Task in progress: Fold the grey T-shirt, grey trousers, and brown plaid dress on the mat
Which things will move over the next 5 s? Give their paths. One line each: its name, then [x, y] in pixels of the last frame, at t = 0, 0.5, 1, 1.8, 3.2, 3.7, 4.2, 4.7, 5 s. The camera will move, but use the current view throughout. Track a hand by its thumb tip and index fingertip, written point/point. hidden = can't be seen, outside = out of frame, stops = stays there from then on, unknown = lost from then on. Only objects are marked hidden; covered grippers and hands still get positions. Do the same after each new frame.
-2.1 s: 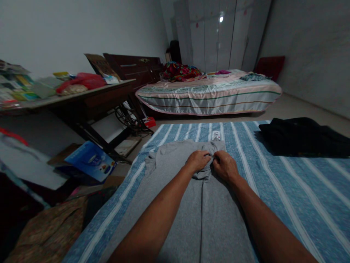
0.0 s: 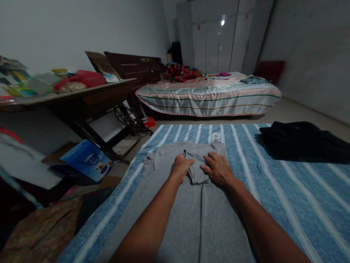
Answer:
left hand: [195, 160]/[193, 158] [191, 161]/[191, 159] [190, 157]/[191, 161] [201, 164]/[204, 165] unknown
right hand: [203, 166]/[203, 158] [201, 168]/[203, 157] [200, 162]/[199, 155] [206, 152]/[204, 158] [206, 156]/[208, 161] [204, 156]/[206, 161] unknown

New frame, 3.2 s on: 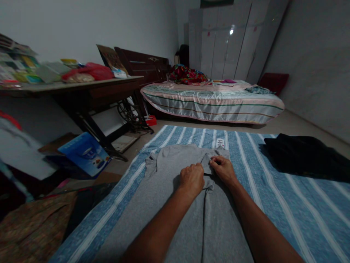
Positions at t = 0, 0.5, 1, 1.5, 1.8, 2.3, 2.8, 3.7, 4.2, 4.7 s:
grey T-shirt: [190, 209] [190, 210] [186, 206] [186, 214] [187, 213] [186, 215] [183, 227] [183, 235] [182, 227] [185, 210]

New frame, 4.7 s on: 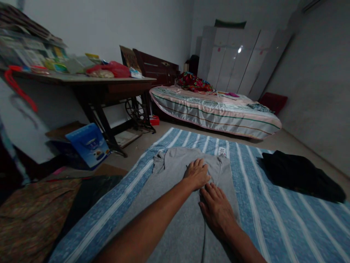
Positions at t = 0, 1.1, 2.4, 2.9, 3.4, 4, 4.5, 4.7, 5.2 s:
grey T-shirt: [190, 205] outside outside outside outside outside outside outside outside
left hand: [212, 176]/[208, 167] [152, 227]/[154, 216] outside outside outside outside outside outside outside
right hand: [204, 203]/[201, 189] [205, 206]/[204, 195] [209, 207]/[208, 196] stops

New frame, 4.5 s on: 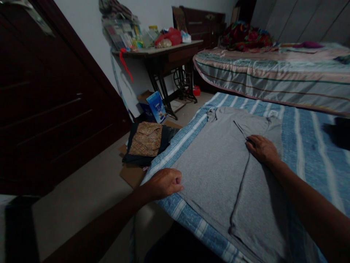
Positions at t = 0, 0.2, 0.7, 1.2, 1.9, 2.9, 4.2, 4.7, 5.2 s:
grey T-shirt: [229, 169] [229, 168] [228, 169] [229, 168] [227, 168] [223, 155] [219, 146] stops
left hand: [181, 188]/[176, 187] [179, 187]/[177, 185] [176, 180]/[176, 184] [178, 181]/[176, 184] [173, 182]/[169, 185] unknown
right hand: [247, 143]/[246, 139] [247, 144]/[246, 139] [247, 143]/[246, 139] [247, 143]/[246, 139] [246, 143]/[246, 138] [211, 111]/[210, 112] [218, 111]/[216, 116] [217, 113]/[215, 114] [212, 114]/[214, 111]

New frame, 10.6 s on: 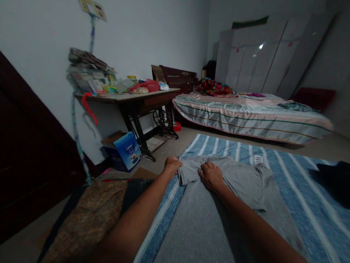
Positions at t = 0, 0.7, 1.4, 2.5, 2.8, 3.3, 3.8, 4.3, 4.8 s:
grey T-shirt: [218, 213] [220, 230] outside outside outside outside outside outside outside
right hand: [199, 170]/[202, 170] [197, 161]/[194, 160] [202, 160]/[206, 160] [287, 159]/[294, 159] [289, 152]/[295, 151] [299, 182]/[300, 178] [294, 194]/[295, 188] [300, 195]/[299, 187] [294, 186]/[291, 176]

